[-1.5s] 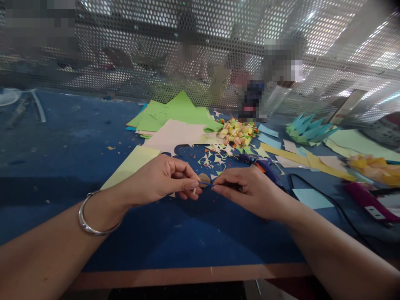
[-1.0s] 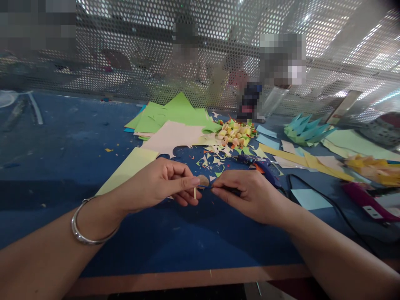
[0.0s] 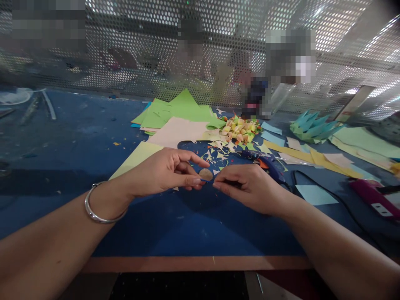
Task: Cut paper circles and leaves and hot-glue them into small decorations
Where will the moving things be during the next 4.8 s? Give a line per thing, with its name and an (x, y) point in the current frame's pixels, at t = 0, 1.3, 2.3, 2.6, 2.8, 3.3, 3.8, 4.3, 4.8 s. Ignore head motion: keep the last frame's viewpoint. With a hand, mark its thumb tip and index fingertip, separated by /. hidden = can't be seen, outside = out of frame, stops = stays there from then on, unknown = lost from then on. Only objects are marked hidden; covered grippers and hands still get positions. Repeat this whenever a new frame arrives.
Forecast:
blue paintbrush: (211, 182) (212, 177) hidden hidden hidden (234, 201) stops
small yellow paper strip: (203, 181) (200, 172) (189, 153) (188, 151) (187, 151) (201, 165) (208, 174) (210, 173) (208, 179)
left hand: (206, 182)/(209, 170) (203, 175)/(199, 159) (194, 157)/(188, 154) (193, 154)/(188, 153) (191, 153)/(187, 150) (205, 166)/(202, 156) (213, 176)/(210, 162) (211, 172)/(207, 159) (202, 173)/(202, 164)
right hand: (217, 185)/(216, 190) (218, 180)/(217, 183) (218, 177)/(220, 184) (219, 177)/(221, 184) (218, 178)/(224, 187) (216, 176)/(218, 180) (214, 179)/(209, 180) (214, 177)/(210, 178) (218, 183)/(219, 186)

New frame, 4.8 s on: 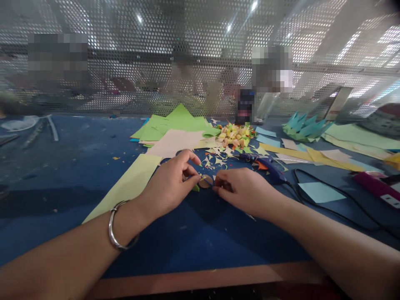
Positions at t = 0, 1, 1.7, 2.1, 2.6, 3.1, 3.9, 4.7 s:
folded green paper leaf: (196, 187) (198, 173) (203, 169) (203, 171) (203, 174) (204, 172) (207, 172) (211, 173)
left hand: (201, 177)/(201, 168) (198, 176)/(193, 178) (203, 169)/(195, 171) (205, 173)/(197, 174) (212, 181)/(201, 176) (213, 181)/(204, 173) (206, 167)/(200, 161) (212, 183)/(206, 169)
right hand: (220, 188)/(221, 191) (218, 179)/(221, 183) (216, 168)/(218, 177) (214, 176)/(212, 175) (212, 180)/(216, 182) (211, 175)/(213, 179) (217, 175)/(213, 177) (219, 175)/(218, 177)

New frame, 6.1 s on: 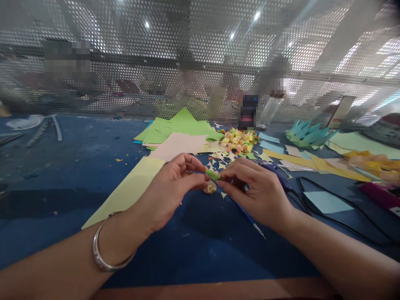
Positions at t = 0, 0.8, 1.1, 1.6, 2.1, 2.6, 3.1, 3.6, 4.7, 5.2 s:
folded green paper leaf: (213, 175) (214, 179) (217, 180) (218, 177) (219, 174) (222, 174) (220, 178) (219, 180) (217, 181) (215, 182)
left hand: (210, 176)/(204, 170) (214, 187)/(211, 185) (211, 185)/(212, 189) (212, 188)/(222, 187) (211, 195)/(227, 189) (212, 192)/(223, 187) (210, 184)/(215, 187) (212, 185)/(213, 182) (215, 190)/(214, 186) (211, 183)/(213, 185)

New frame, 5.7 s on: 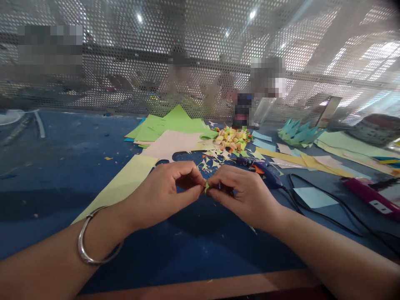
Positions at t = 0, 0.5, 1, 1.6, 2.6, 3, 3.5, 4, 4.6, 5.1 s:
folded green paper leaf: (207, 187) (208, 184) (207, 184) (207, 186) (207, 185) (206, 185) (207, 185) (196, 169) (195, 167) (193, 165)
blue hot glue gun: (264, 168) (264, 168) (264, 168) (264, 168) (264, 168) (264, 168) (264, 168) (264, 168) (261, 165) (268, 155)
left hand: (202, 188)/(203, 190) (205, 185)/(204, 187) (204, 186)/(203, 189) (204, 188)/(202, 191) (206, 186)/(204, 189) (204, 186)/(203, 190) (207, 186)/(203, 190) (195, 170)/(190, 172) (192, 169)/(188, 169) (191, 164)/(185, 167)
right hand: (211, 190)/(208, 195) (216, 186)/(209, 190) (213, 187)/(210, 192) (212, 188)/(208, 192) (214, 186)/(208, 191) (213, 185)/(206, 192) (213, 186)/(207, 192) (250, 171)/(250, 172) (262, 176)/(268, 174) (276, 162)/(277, 169)

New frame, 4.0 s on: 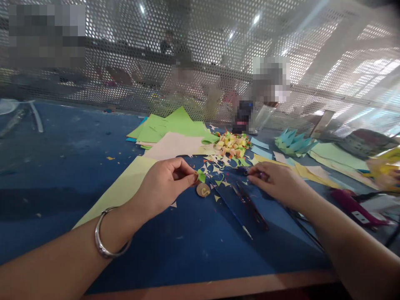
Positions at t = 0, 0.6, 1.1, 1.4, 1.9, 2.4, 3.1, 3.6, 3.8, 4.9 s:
folded green paper leaf: (201, 176) (199, 174) (198, 171) (199, 172) (200, 173) (204, 179) (205, 184) (206, 185) (206, 186) (197, 165)
blue hot glue gun: (251, 172) (259, 174) (267, 167) (274, 158) (257, 163) (250, 174) (252, 180) (252, 180) (252, 180) (256, 171)
left hand: (200, 177)/(194, 179) (197, 175)/(193, 175) (196, 171)/(190, 173) (197, 172)/(191, 173) (200, 175)/(193, 173) (206, 182)/(198, 178) (205, 189)/(200, 183) (205, 190)/(201, 184) (205, 191)/(201, 186) (197, 167)/(191, 167)
right hand: (249, 179)/(249, 179) (259, 184)/(265, 181) (274, 172)/(274, 179) (273, 170)/(279, 179) (254, 183)/(255, 187) (244, 189)/(257, 206) (242, 193)/(259, 212) (243, 194)/(259, 212) (243, 194)/(261, 211) (253, 177)/(260, 188)

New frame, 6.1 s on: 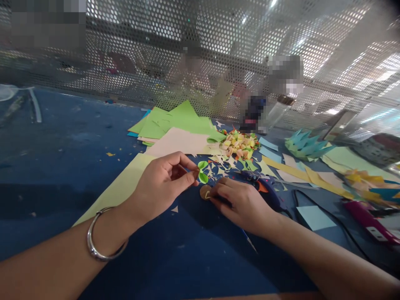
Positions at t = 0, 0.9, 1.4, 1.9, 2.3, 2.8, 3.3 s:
small yellow paper strip: (207, 194) (224, 196) (224, 198) (226, 190) (227, 188) (227, 191) (228, 192)
folded green paper leaf: (202, 172) (213, 193) (213, 195) (214, 193) stops
left hand: (200, 174)/(196, 174) (205, 191)/(207, 194) (207, 193)/(210, 197) (214, 193)/(210, 193) stops
right hand: (216, 198)/(213, 201) (222, 199)/(220, 204) (221, 200)/(221, 205) (222, 195)/(218, 196) (223, 200)/(221, 183) (226, 194)/(222, 195) (227, 191)/(225, 187)

